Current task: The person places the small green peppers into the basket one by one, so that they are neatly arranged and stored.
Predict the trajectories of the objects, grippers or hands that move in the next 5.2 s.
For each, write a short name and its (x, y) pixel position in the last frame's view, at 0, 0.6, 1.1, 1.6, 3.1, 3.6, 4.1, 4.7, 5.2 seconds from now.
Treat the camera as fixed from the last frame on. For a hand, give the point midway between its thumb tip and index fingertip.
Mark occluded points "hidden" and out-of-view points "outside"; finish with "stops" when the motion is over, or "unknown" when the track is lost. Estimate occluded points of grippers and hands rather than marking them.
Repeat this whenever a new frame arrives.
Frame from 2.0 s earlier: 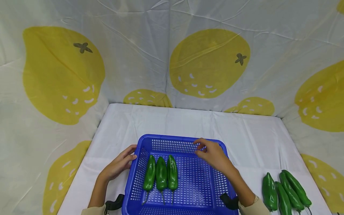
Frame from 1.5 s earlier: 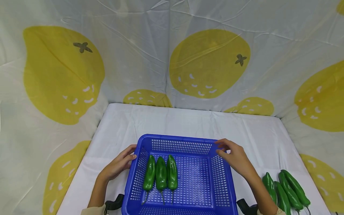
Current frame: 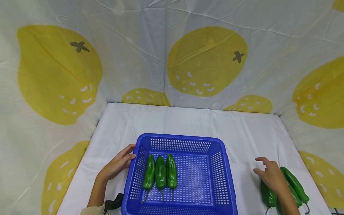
green pepper: (268, 192) (268, 192) (268, 189) (267, 189) (253, 166) (240, 156) (225, 153) (206, 155) (197, 159)
right hand: (253, 165) (261, 172) (261, 176) (262, 176) (247, 151) (233, 141) (217, 138) (197, 142) (187, 146)

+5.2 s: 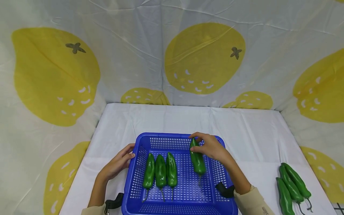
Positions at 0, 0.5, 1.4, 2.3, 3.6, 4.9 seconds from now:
green pepper: (197, 157) (188, 164) (179, 170) stops
right hand: (186, 144) (177, 153) (169, 157) (179, 151) (264, 160) (276, 187)

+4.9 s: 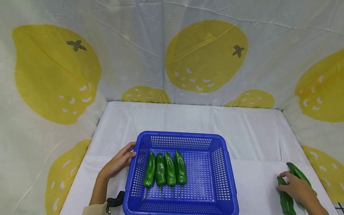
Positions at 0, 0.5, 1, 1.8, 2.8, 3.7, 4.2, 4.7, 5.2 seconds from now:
green pepper: (285, 196) (286, 196) (279, 186) (267, 171) (246, 157) (219, 151) (206, 154) (197, 160) (192, 164)

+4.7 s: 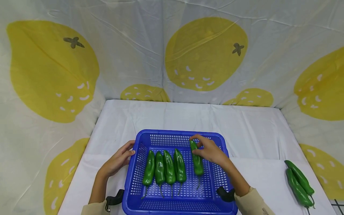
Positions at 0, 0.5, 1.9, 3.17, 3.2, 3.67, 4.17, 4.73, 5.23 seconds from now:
green pepper: (197, 158) (191, 162) (191, 167) stops
green pepper: (297, 188) (297, 188) (297, 188) (297, 188) (297, 188) (297, 188) (288, 184) (291, 190) (276, 181)
right hand: (188, 146) (182, 152) (188, 151) (267, 155) (270, 156) (285, 174) (286, 176) (286, 177) (273, 167)

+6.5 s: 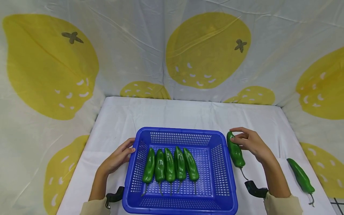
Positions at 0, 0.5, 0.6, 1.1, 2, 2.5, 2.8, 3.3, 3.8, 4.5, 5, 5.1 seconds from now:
green pepper: (235, 150) (231, 148) (228, 147) (211, 152) (200, 163) (200, 171) (202, 169) stops
right hand: (228, 135) (224, 132) (221, 131) (202, 136) (190, 150) (191, 155) (193, 153) (200, 143) (226, 134) (270, 146) (294, 161) (295, 164)

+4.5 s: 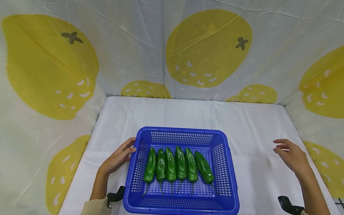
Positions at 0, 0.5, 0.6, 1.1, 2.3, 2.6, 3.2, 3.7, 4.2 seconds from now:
green pepper: (304, 176) (304, 176) (304, 176) (302, 173) (296, 172) (288, 163) (268, 150) (248, 144) (224, 148)
right hand: (273, 145) (297, 161) (298, 164) (298, 171) (290, 158) (281, 149) (260, 135) (239, 128) (214, 132)

